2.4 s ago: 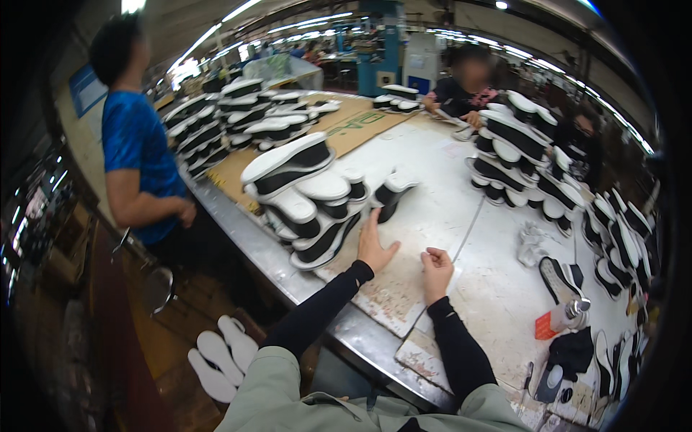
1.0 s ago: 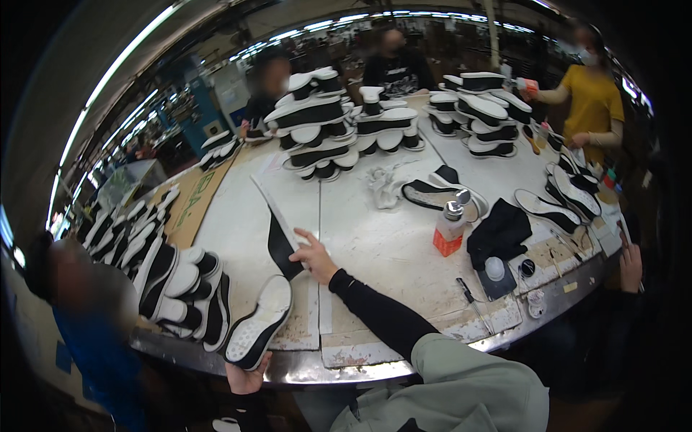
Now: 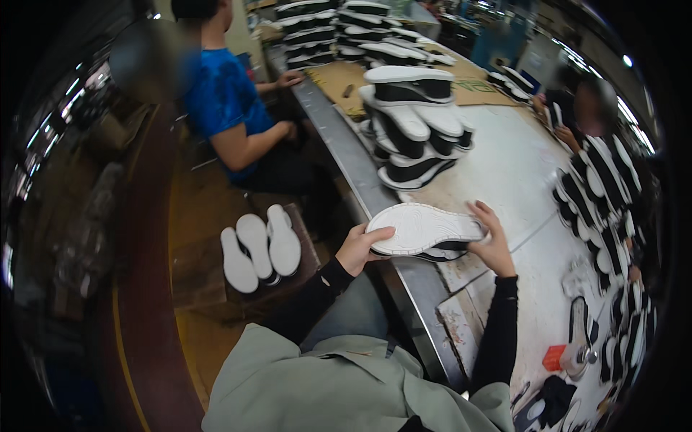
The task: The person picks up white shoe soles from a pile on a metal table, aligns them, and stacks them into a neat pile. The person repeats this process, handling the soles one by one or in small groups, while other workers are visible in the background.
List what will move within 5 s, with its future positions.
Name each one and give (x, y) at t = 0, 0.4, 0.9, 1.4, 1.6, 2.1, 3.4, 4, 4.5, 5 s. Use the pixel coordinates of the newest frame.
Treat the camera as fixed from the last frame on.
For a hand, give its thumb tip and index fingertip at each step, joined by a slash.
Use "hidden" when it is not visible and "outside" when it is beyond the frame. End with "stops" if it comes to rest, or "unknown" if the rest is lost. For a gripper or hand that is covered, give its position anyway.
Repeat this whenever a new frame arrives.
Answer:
white and black shoe sole: (425, 228) (258, 222) (246, 232) stops
white and black shoe sole: (432, 252) (268, 239) (253, 247) (258, 244) stops
left hand: (384, 227)/(387, 221) (223, 233)/(226, 227) (219, 244)/(221, 240) (214, 244)/(199, 246) (223, 224)/(206, 218) (374, 322)/(374, 299) (389, 299)/(389, 284) (377, 320)/(385, 297) (472, 292)/(484, 281) (492, 258)/(494, 225)
right hand: (471, 240)/(469, 202) (449, 233)/(451, 214) (452, 233)/(453, 217) (450, 235)/(452, 222) (448, 232)/(450, 219) (471, 277)/(475, 263) (454, 348)/(471, 353) (454, 348)/(465, 348) (461, 346)/(469, 344) (453, 353)/(459, 351)

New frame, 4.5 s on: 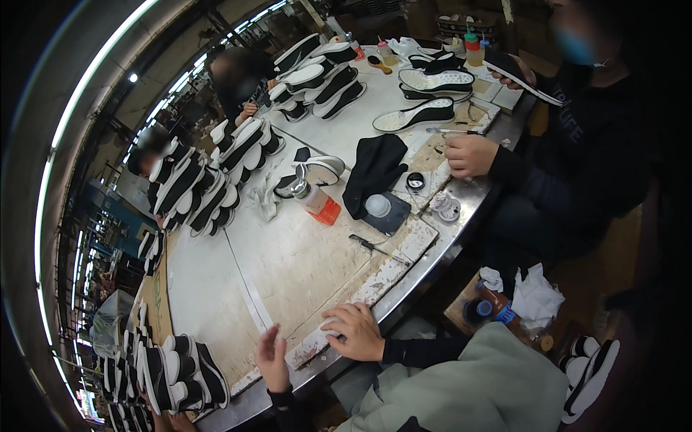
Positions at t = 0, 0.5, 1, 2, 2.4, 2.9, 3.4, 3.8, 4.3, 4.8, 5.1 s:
left hand: (282, 340)/(273, 328) (272, 298)/(247, 299) (281, 298)/(256, 300) (296, 318)/(274, 310) (294, 322)/(275, 315) (241, 386)/(219, 407) (213, 327)/(194, 344) (181, 293)/(162, 304) (369, 373)/(379, 368) (354, 374)/(356, 380) (346, 381)/(347, 387)
right hand: (330, 336)/(327, 329) (338, 341)/(336, 336) (347, 339)/(342, 336) outside outside (259, 337)/(254, 331) (278, 304)/(279, 301) (277, 301)/(276, 298) (280, 298)/(277, 296) (278, 302)/(275, 300) (289, 369)/(270, 358)

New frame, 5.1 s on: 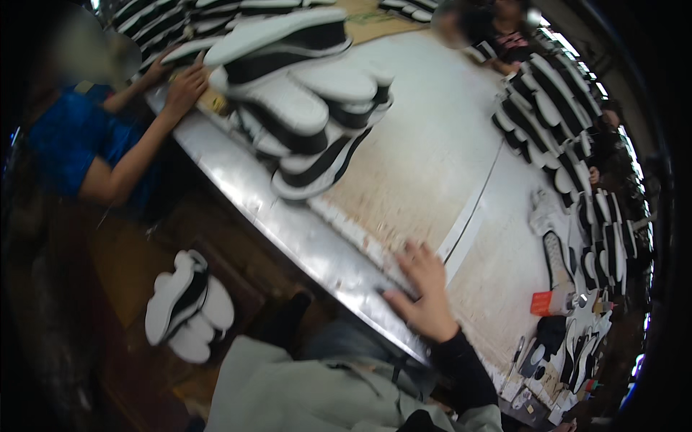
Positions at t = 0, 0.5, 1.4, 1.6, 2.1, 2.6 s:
left hand: (312, 282)/(303, 282) (242, 159)/(234, 160) (227, 130)/(219, 130) (217, 102)/(209, 102) (227, 165)/(217, 162) (261, 306)/(252, 303)
right hand: (388, 293)/(397, 260) (374, 290)/(383, 255) (371, 291)/(378, 256) (371, 280)/(381, 242) (421, 335)/(421, 320) outside

